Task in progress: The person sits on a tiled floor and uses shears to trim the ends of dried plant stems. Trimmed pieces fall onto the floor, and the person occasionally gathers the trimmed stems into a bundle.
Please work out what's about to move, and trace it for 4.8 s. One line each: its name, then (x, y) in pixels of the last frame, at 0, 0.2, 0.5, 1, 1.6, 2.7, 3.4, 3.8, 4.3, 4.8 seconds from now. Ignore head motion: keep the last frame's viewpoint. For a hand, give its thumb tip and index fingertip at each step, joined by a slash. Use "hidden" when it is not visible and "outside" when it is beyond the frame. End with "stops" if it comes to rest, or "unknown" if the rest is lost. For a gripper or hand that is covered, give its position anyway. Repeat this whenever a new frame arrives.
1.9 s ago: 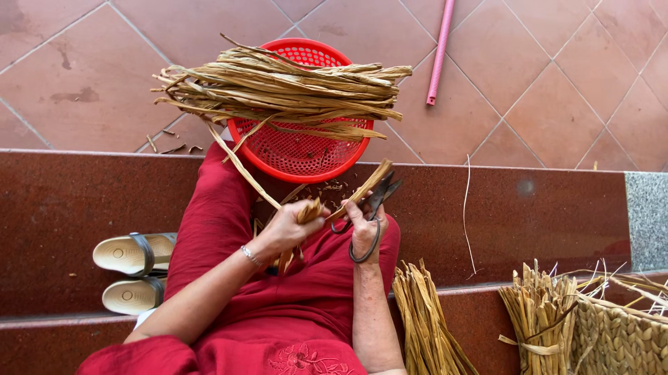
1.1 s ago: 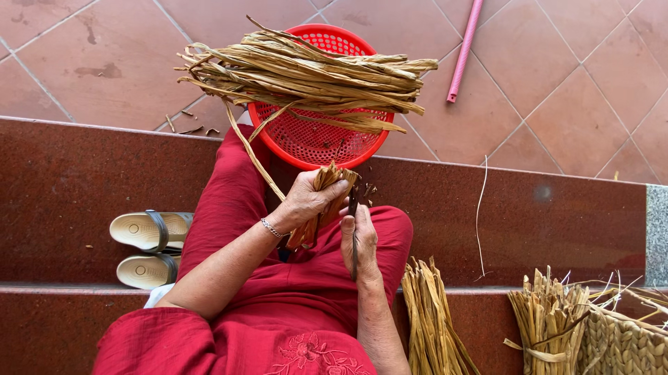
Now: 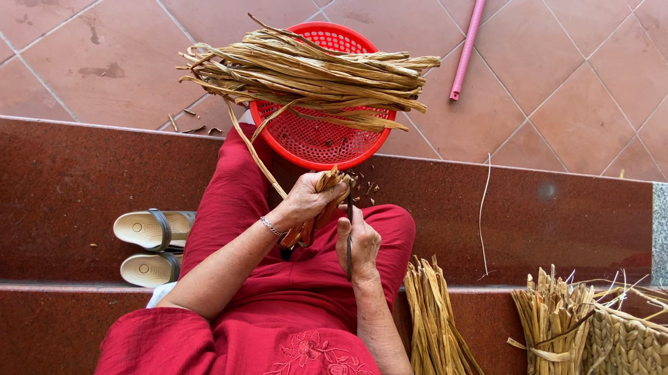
black metal shears: (350, 219) (351, 217) (363, 209) (372, 212) (370, 211) (352, 212) (342, 212) (343, 210) (357, 203) (360, 208)
thick bunch of dried stems: (315, 204) (317, 207) (316, 206) (296, 159) (304, 159) (308, 196) (301, 201) (305, 202) (294, 200) (179, 240)
left hand: (344, 187)/(342, 193) (346, 194)/(345, 199) (342, 188)/(344, 193) (353, 141)/(345, 138) (352, 140)/(358, 134) (343, 175)/(342, 179) (334, 179)/(335, 183) (336, 183)/(334, 189) (329, 185)/(327, 182) (135, 244)/(141, 229)
right hand: (344, 219)/(345, 206) (346, 217)/(352, 203) (368, 213)/(348, 208) (395, 204)/(361, 202) (390, 203)/(357, 203) (349, 204)/(338, 198) (335, 207)/(336, 200) (337, 206)/(337, 200) (356, 196)/(342, 198) (358, 199)/(345, 203)

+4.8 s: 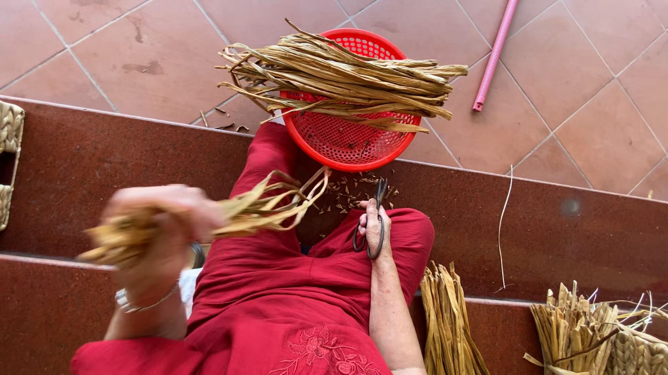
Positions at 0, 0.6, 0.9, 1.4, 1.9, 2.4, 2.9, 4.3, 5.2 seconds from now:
black metal shears: (376, 210) (385, 209) (389, 210) (392, 209) (407, 192) (400, 201) (406, 199) (373, 192) (356, 216)
thick bunch of dried stems: (214, 217) (289, 154) (294, 158) (301, 160) (293, 193) (292, 199) (294, 191) stops
left hand: (177, 217)/(183, 203) (365, 148)/(365, 149) (375, 147)/(374, 137) (375, 140)/(372, 134) (360, 200)/(359, 188) (356, 197)/(350, 190) (351, 189)/(345, 188) (355, 189)/(354, 176) (345, 183)/(346, 184)
right hand: (374, 201)/(361, 205) (384, 201)/(370, 201) (390, 203)/(373, 204) (388, 201)/(374, 202) (385, 188)/(396, 176) (380, 197)/(388, 182) (405, 183)/(403, 180) (352, 195)/(361, 174) (348, 214)/(350, 198)

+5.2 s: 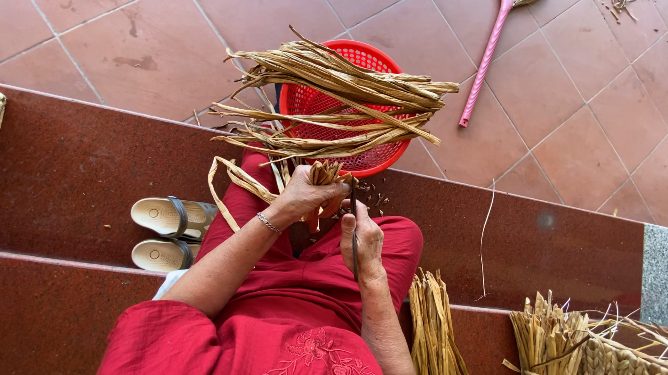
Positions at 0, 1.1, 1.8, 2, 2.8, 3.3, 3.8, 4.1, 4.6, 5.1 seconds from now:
black metal shears: (353, 219) (351, 209) (331, 189) (343, 202) (323, 238) (433, 336) outside outside (410, 327) (427, 325)
thick bunch of dried stems: (292, 191) (228, 151) (43, 120) (18, 91) (359, 155) (415, 321) (430, 366) (434, 359) (429, 356) (446, 349)
left hand: (345, 186)/(346, 187) (216, 124)/(223, 115) outside (23, 71)/(53, 99) (247, 68)/(275, 99) (371, 188)/(380, 218) (414, 289)/(406, 298) (410, 287)/(402, 291) (400, 286)/(397, 290) (409, 278)/(404, 271)
right hand: (347, 215)/(347, 202) (339, 198)/(342, 196) (321, 196)/(334, 182) (332, 206)/(347, 193) (307, 255)/(318, 234) (431, 343)/(433, 322) outside (385, 371)/(399, 369) (400, 329)/(433, 327) (418, 324)/(454, 327)

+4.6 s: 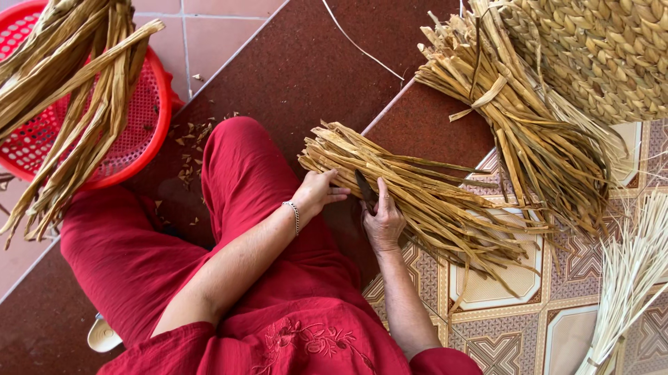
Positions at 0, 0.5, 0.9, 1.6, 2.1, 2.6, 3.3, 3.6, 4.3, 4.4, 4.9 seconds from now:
black metal shears: (367, 194) (378, 177) (383, 178) (387, 174) (362, 192) (242, 173) (202, 164) (179, 210) (161, 233) (162, 237) (173, 237)
thick bunch of dried stems: (407, 193) (413, 175) (416, 181) (412, 174) (413, 163) stops
thin bunch of dried stems: hidden hidden hidden hidden hidden (68, 107) (151, 265) (123, 329) (125, 349) (121, 352) (100, 350)
left hand: (336, 167)/(341, 171) (332, 156)/(328, 151) (322, 107)/(314, 92) (339, 83)/(347, 89) (172, 100)/(170, 93) (98, 86)/(94, 84) (163, 280)/(139, 260) (152, 250)/(137, 243) (149, 261)/(153, 247) (144, 265)/(147, 250) (139, 278)/(128, 272)
right hand: (365, 201)/(382, 176) (374, 181)/(397, 157) (375, 184)/(400, 160) (378, 180)/(403, 155) (346, 193)/(359, 170) (232, 184)/(231, 167) (191, 184)/(184, 157) (166, 230)/(154, 199) (149, 250)/(134, 221) (150, 256)/(136, 227) (160, 257)/(147, 234)

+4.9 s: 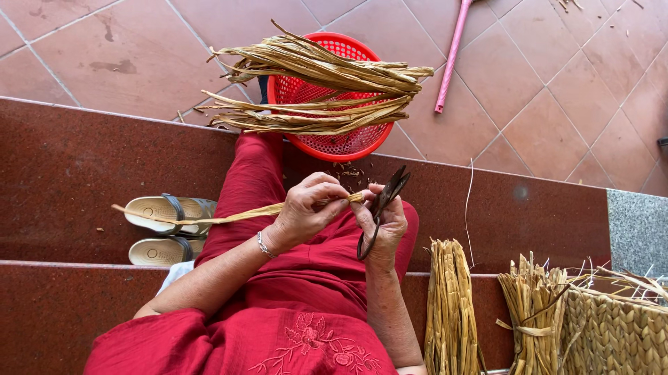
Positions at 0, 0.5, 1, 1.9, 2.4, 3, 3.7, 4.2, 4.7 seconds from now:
black metal shears: (382, 203) (381, 207) (381, 201) (346, 213) (346, 215) (351, 212) (353, 204) (364, 201) (350, 201)
thin bunch of dried stems: (256, 213) (259, 217) (263, 213) (258, 217) (259, 217) (253, 194) (269, 143) (287, 166) (307, 227)
left hand: (344, 202)/(345, 194) (346, 201)/(347, 201) (344, 191)/(347, 188) (337, 180)/(337, 184) (338, 182)/(341, 186) (331, 155)/(323, 145) (329, 144)/(325, 136) (322, 173)/(318, 167) (329, 186)/(324, 177)
right hand: (356, 203)/(372, 188) (358, 208)/(373, 193) (370, 200)/(372, 185) (342, 211)/(339, 195) (345, 212)/(337, 204) (369, 200)/(339, 206) (364, 197)/(341, 201) (362, 191)/(352, 189) (330, 203)/(336, 193)

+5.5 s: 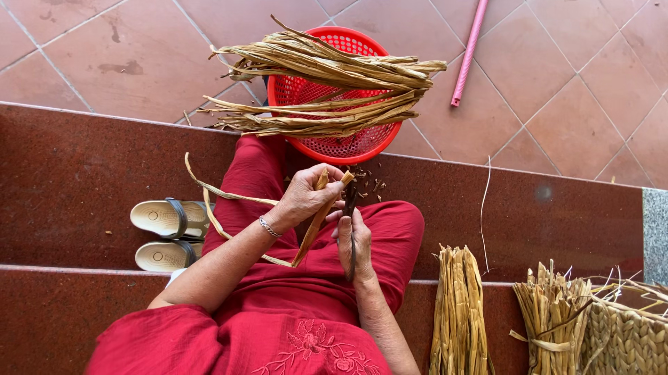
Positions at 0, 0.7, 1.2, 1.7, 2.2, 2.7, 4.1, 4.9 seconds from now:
black metal shears: (350, 214) (352, 223) (360, 211) (359, 210) (368, 206) (383, 198) (350, 225) (359, 221)
thin bunch of dried stems: (310, 231) (313, 237) (315, 229) (287, 153) (307, 143) (302, 207) (302, 223) (276, 195)
left hand: (341, 182)/(345, 181) (349, 191)/(346, 196) (345, 179)/(344, 183) (353, 139)/(348, 132) (356, 141)/(350, 137) (343, 216)/(333, 207) (344, 196)/(340, 201) (278, 151)/(290, 159)
right hand: (344, 215)/(336, 202) (350, 220)/(342, 214) (371, 210)/(346, 212) (377, 203)/(346, 205) (378, 200)/(355, 201) (365, 191)/(370, 184) (348, 224)/(341, 221) (375, 217)/(345, 219)

